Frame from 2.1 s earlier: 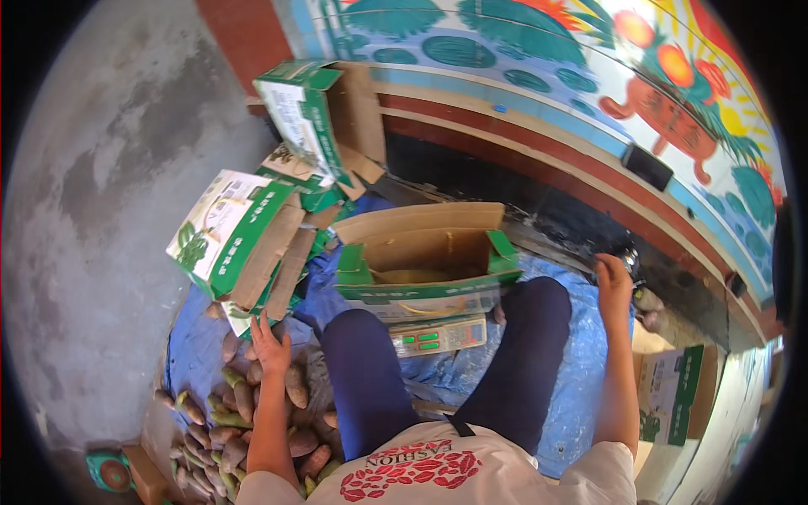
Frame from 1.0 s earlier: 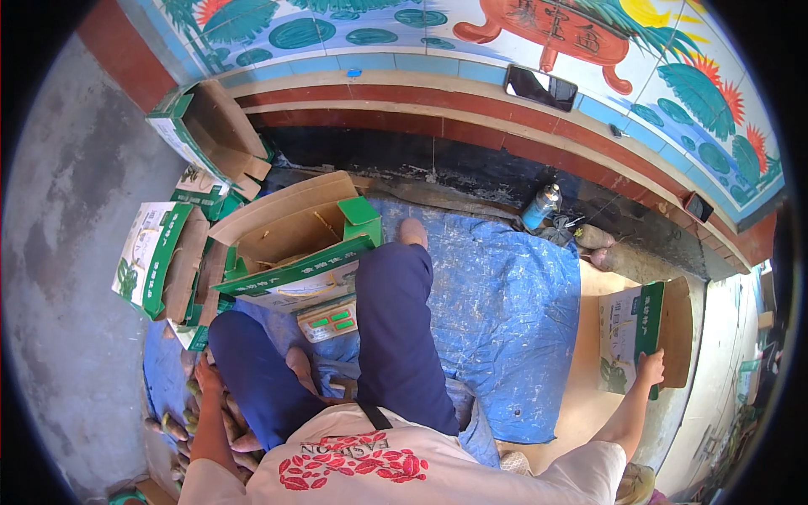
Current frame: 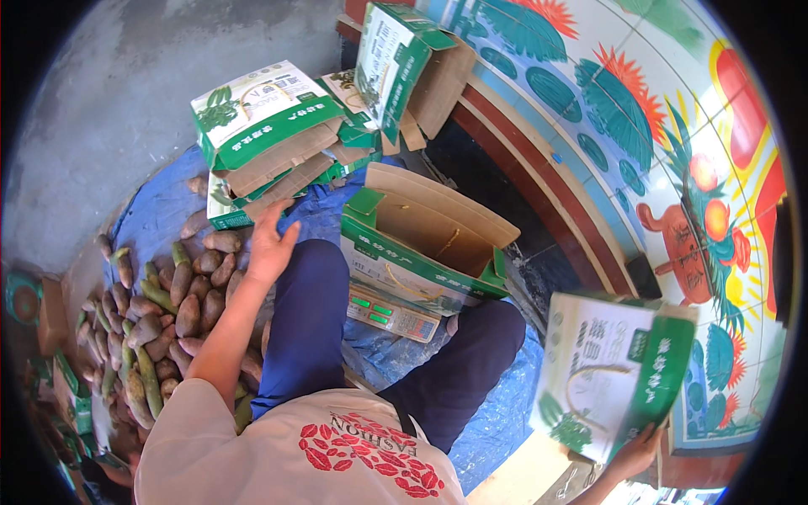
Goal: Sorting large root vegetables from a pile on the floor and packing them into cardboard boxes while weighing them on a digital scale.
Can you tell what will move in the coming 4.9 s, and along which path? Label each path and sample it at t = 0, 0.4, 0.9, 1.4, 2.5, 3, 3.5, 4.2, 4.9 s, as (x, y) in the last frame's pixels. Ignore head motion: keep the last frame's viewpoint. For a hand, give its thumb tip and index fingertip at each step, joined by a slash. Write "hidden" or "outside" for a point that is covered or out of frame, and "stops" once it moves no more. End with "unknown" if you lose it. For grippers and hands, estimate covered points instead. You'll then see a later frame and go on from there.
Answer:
empty green and white cardboard box: (612, 376) (585, 133) (275, 74) (258, 98) (323, 83) stops
left hand: (296, 226)/(289, 202) (397, 193)/(429, 192) (200, 123)/(239, 104) (200, 153)/(218, 152) (270, 119)/(264, 127) (267, 204)/(266, 204) (253, 378)/(250, 368) (270, 400)/(263, 389) (259, 373)/(250, 361)
right hand: (651, 427)/(659, 425) (652, 319)/(665, 309) (352, 164)/(323, 144) (305, 149)/(298, 142) (440, 265)/(439, 250) (460, 254)/(463, 245) (481, 242)/(482, 241) (508, 245)/(509, 243) (556, 259)/(551, 256)

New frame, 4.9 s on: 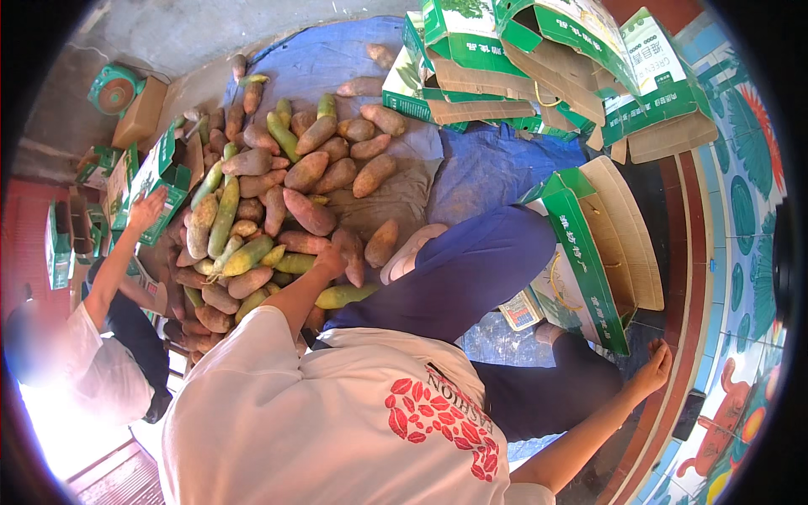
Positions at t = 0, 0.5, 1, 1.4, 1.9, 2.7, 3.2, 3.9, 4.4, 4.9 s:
brownish oblong radish: (381, 242) (381, 242) (380, 244) hidden hidden (437, 142) (632, 216) (594, 267) (584, 262) (585, 289)
left hand: (344, 261)/(340, 245) (376, 251)/(378, 229) (378, 246)/(390, 228) (372, 247)/(380, 222) (368, 246)/(369, 233) (409, 152)/(402, 127) (581, 197)/(595, 156) (573, 255)/(575, 231) (566, 248)/(566, 226) (583, 240)/(585, 229)
right hand: (664, 346)/(661, 340) (659, 355)/(655, 351) (648, 350)/(644, 347) (643, 340)/(641, 339) (642, 333)/(642, 332) (612, 321)/(612, 318) (595, 327)/(595, 324) (595, 317)/(592, 316) stops

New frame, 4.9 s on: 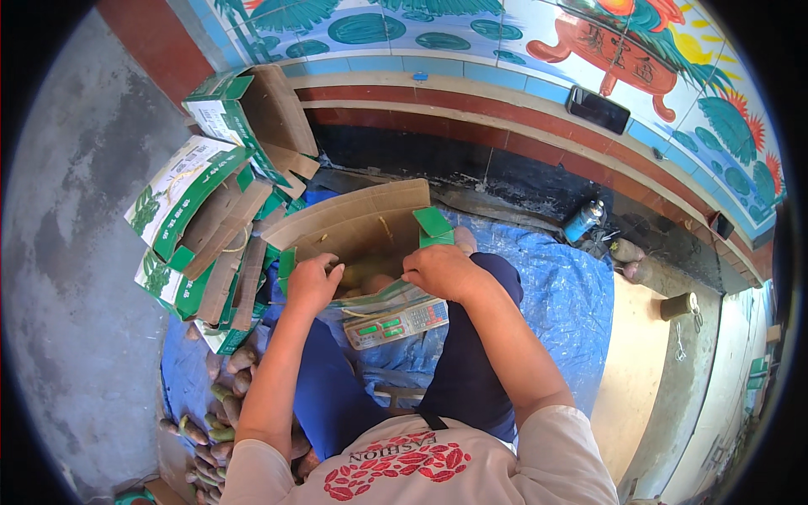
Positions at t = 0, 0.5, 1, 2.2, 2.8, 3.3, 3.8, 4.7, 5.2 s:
left hand: (338, 269)/(333, 259) (256, 348)/(251, 339) unknown
right hand: (408, 277)/(413, 275) (406, 272)/(414, 269) (417, 234)/(422, 230) (436, 217)/(439, 222) (433, 214)/(437, 218) (430, 215)/(435, 219) (430, 217)/(433, 220) (444, 210)/(446, 217) (445, 199)/(443, 200)

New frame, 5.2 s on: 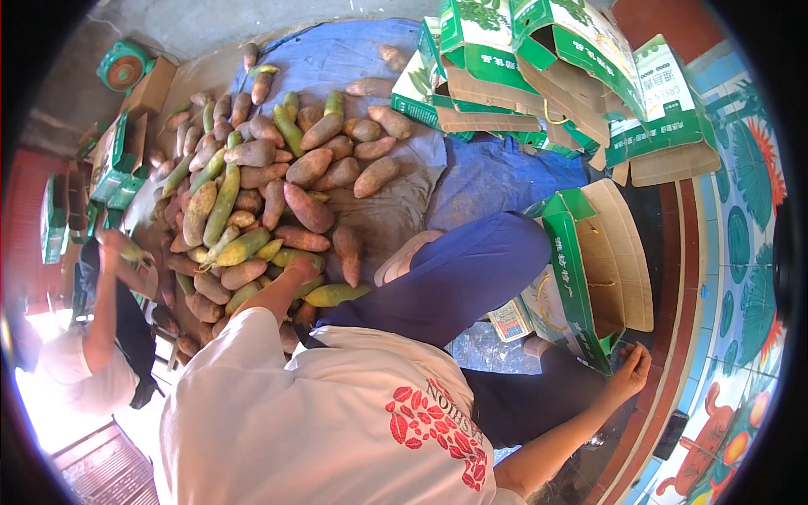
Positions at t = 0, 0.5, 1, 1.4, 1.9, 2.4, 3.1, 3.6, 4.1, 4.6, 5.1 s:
large purplish-brown tapered radish: (347, 252) (347, 252) (347, 252) (347, 252) (347, 252) (347, 252) (347, 250) (346, 242) (347, 247) (335, 256) (391, 232)
left hand: (316, 271)/(311, 263) (325, 269)/(318, 257) (347, 275)/(340, 253) (339, 271)/(337, 249) (339, 266)/(340, 261) (350, 270)/(347, 259) (359, 269)/(336, 271) (360, 257)/(354, 264) (340, 247)/(332, 251) (338, 256)/(334, 242) (327, 227)/(323, 213)
right hand: (638, 348)/(635, 344) (642, 348)/(636, 348) (643, 352)/(628, 363) (645, 359)/(631, 364) (642, 349)/(631, 351) (647, 364)/(635, 366) (639, 365)/(628, 371) (638, 358)/(627, 366) (634, 362)/(624, 365) (632, 364)/(623, 367) (627, 357)/(622, 361)

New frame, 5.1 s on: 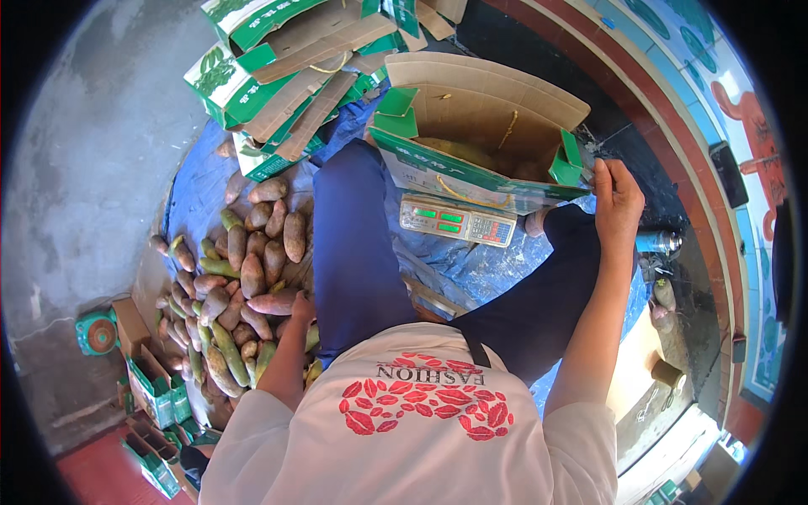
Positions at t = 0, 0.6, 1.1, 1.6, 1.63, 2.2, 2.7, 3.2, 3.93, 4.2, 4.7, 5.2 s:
large purplish-brown tapered radish: (321, 272) (308, 132) (490, 128) (515, 171) stops
left hand: (312, 295)/(302, 288) (279, 164)/(246, 133) (446, 135)/(444, 90) (477, 142)/(485, 102) (474, 139)/(483, 98) (292, 190)/(285, 177) (323, 334)/(319, 329) (334, 354)/(329, 346) (305, 236)/(303, 227) (296, 208)/(295, 196) (322, 160)/(326, 146) (415, 165)/(424, 131)
right hand: (598, 164)/(599, 173) (574, 182)/(575, 178) (562, 205)/(564, 204) (562, 200)/(565, 199) (563, 199)/(566, 197) (564, 185)/(569, 187) (572, 175)/(577, 178) (578, 171)/(581, 173) (610, 157)/(606, 166) (575, 159)/(574, 163) (506, 108)/(510, 107) (514, 97)/(522, 88)

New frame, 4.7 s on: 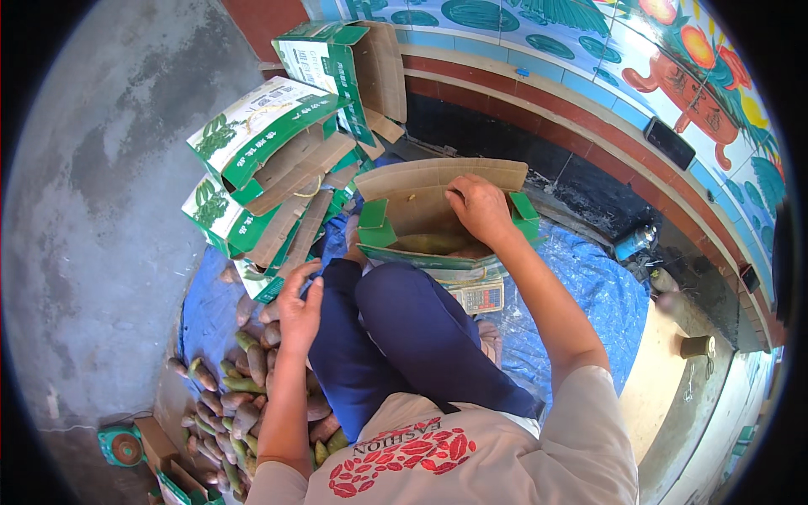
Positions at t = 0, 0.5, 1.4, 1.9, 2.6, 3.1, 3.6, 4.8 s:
open green cardboard box containing radishes: (442, 217) (445, 224) (507, 274) (598, 377) (636, 380) (636, 380) (636, 380) hidden
large purplish-brown tapered radish: (470, 247) (470, 247) (538, 296) (603, 387) hidden hidden hidden hidden
left hand: (319, 281)/(319, 269) (394, 267)/(393, 237) (456, 291)/(460, 287) (562, 355)/(561, 355) (352, 230)/(341, 206) (340, 233)/(327, 209) (347, 236)/(334, 212) (338, 242)/(318, 222)
right hand: (452, 195)/(455, 193) (458, 178)/(462, 168) (563, 253)/(570, 258) (651, 372)/(653, 378) (629, 311)/(636, 307) (582, 328)/(581, 325) (588, 343)/(591, 338) (522, 200)/(519, 187)

